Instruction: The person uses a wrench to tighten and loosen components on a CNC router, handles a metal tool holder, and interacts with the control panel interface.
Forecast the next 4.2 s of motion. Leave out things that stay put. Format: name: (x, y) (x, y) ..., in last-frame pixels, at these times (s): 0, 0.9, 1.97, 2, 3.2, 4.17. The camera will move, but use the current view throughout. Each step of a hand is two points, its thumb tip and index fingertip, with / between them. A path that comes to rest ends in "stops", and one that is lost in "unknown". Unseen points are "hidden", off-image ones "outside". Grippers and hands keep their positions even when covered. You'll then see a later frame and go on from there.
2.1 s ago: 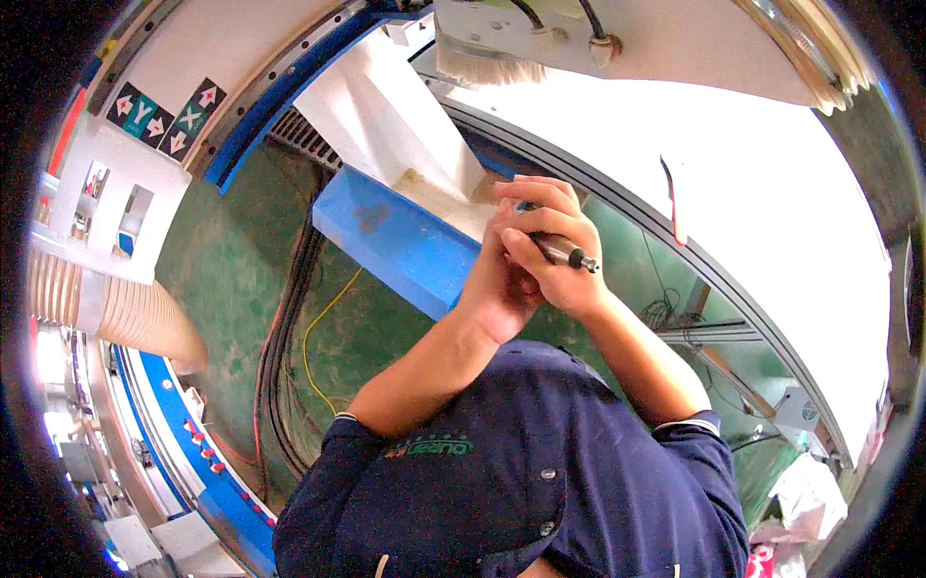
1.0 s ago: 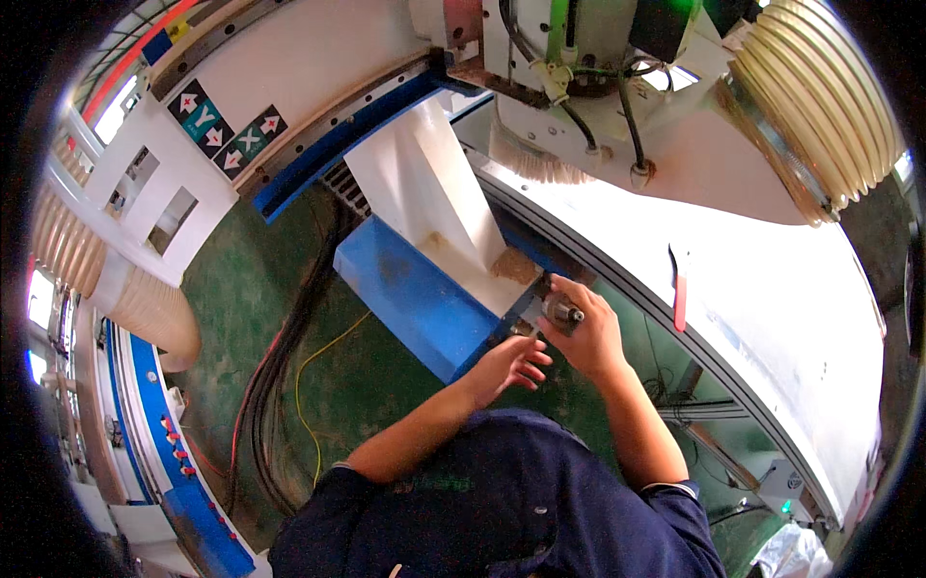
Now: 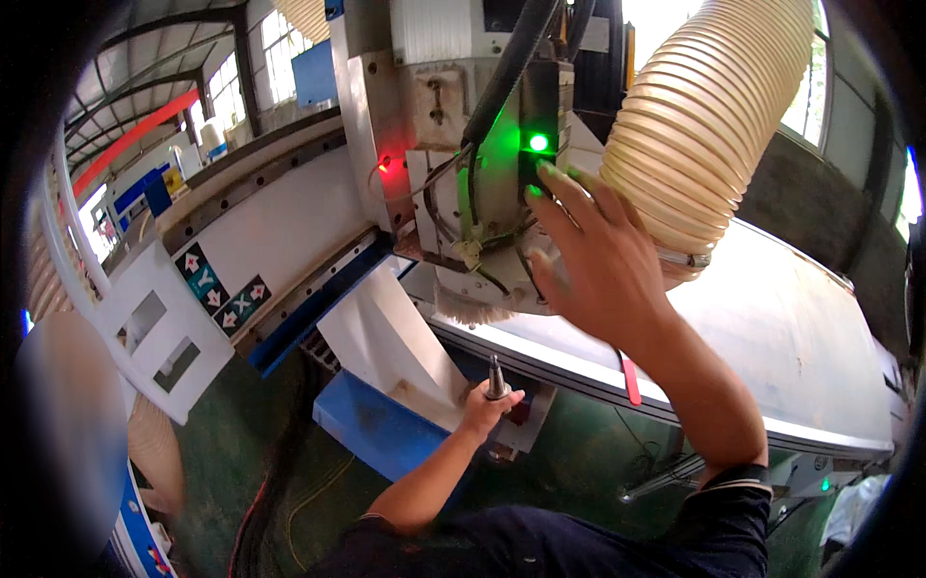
left hand: (521, 396)/(508, 398) (499, 323)/(489, 311) (500, 314)/(485, 290) (501, 313)/(485, 289) (499, 315)/(488, 290) (501, 353)/(495, 333)
right hand: (546, 256)/(545, 202) (514, 221)/(525, 176) (515, 220)/(524, 186) (515, 220)/(524, 186) (519, 220)/(521, 186) (526, 224)/(532, 194)

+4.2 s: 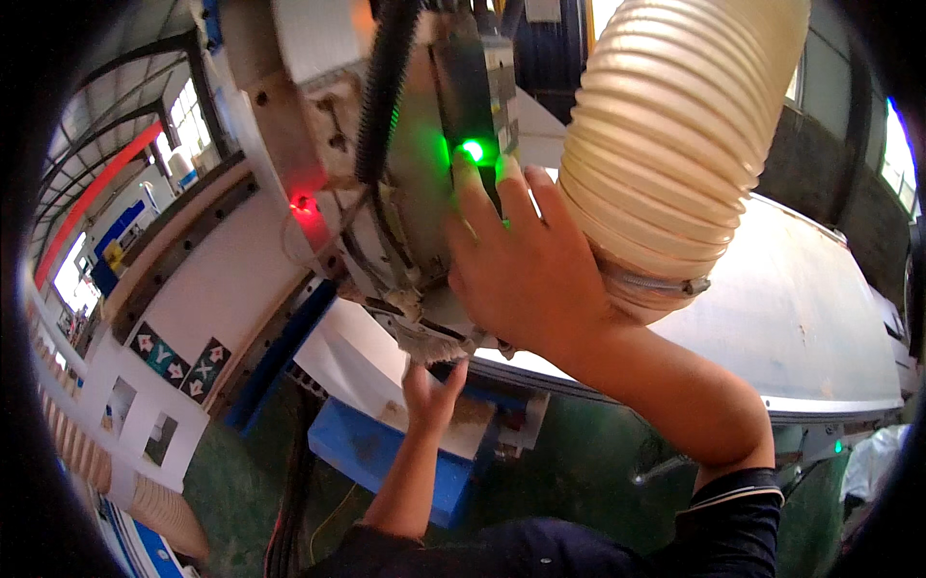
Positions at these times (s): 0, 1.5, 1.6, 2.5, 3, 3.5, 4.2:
left hand: (473, 376)/(464, 355) (408, 305)/(405, 291) (396, 296)/(394, 284) (432, 315)/(420, 292) (434, 321)/(419, 297) (442, 322)/(428, 297) (458, 310)/(437, 278)
right hand: (464, 248)/(465, 207) (431, 211)/(438, 188) (439, 210)/(446, 186) (469, 238)/(483, 202) (471, 248)/(486, 212) (440, 216)/(446, 186) (446, 213)/(457, 188)

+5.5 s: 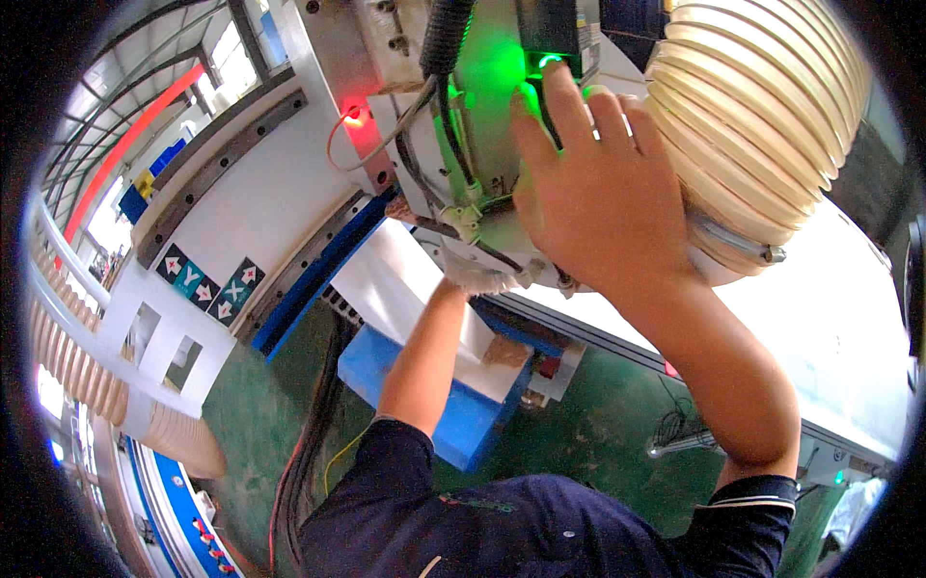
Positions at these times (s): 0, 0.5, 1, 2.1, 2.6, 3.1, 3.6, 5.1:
red-handled wrench: (671, 370) (671, 370) (671, 370) (671, 370) (671, 370) (618, 297) hidden hidden
left hand: (497, 250)/(484, 225) (486, 267)/(470, 238) (497, 265)/(481, 238) (481, 243)/(465, 229) (521, 434)/(519, 428) (603, 268)/(593, 259) (748, 328)/(747, 322) (799, 556)/(799, 557)
right hand: (531, 155)/(529, 115) (518, 152)/(515, 110) (546, 143)/(544, 93) (507, 196)/(504, 155) (619, 538)/(628, 531) (652, 572)/(652, 573) outside unknown

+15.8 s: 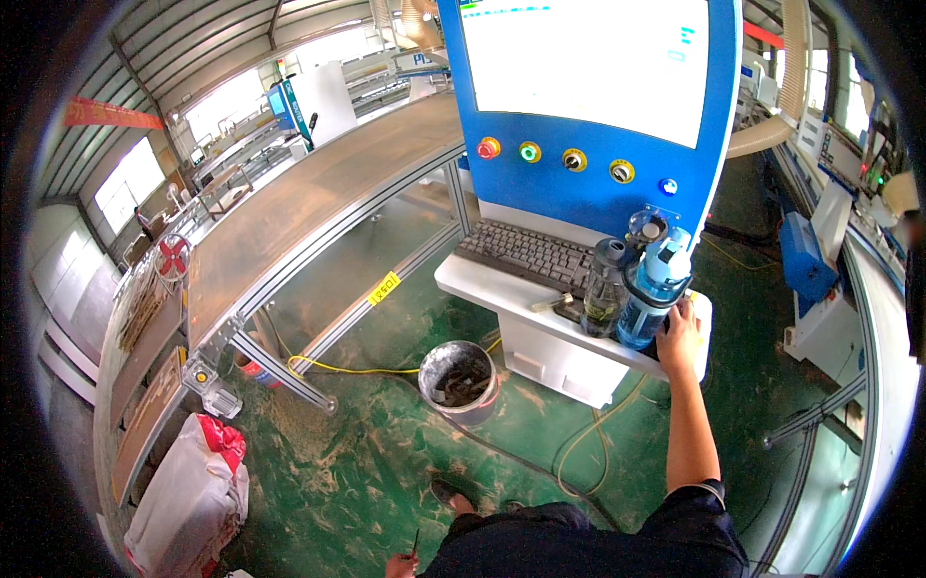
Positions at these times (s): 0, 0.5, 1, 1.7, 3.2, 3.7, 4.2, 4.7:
red-handled wrench: hidden hidden hidden (413, 552) (413, 554) (404, 541) (398, 466) (443, 450)
thin metal tool: hidden hidden hidden hidden hidden hidden (687, 315) (487, 444)
right hand: (664, 327)/(670, 308) (665, 329)/(670, 306) (666, 326)/(674, 306) (665, 324)/(672, 310) (665, 323)/(673, 306) (663, 323)/(671, 305) (687, 316)/(690, 305) (506, 467)/(501, 459)

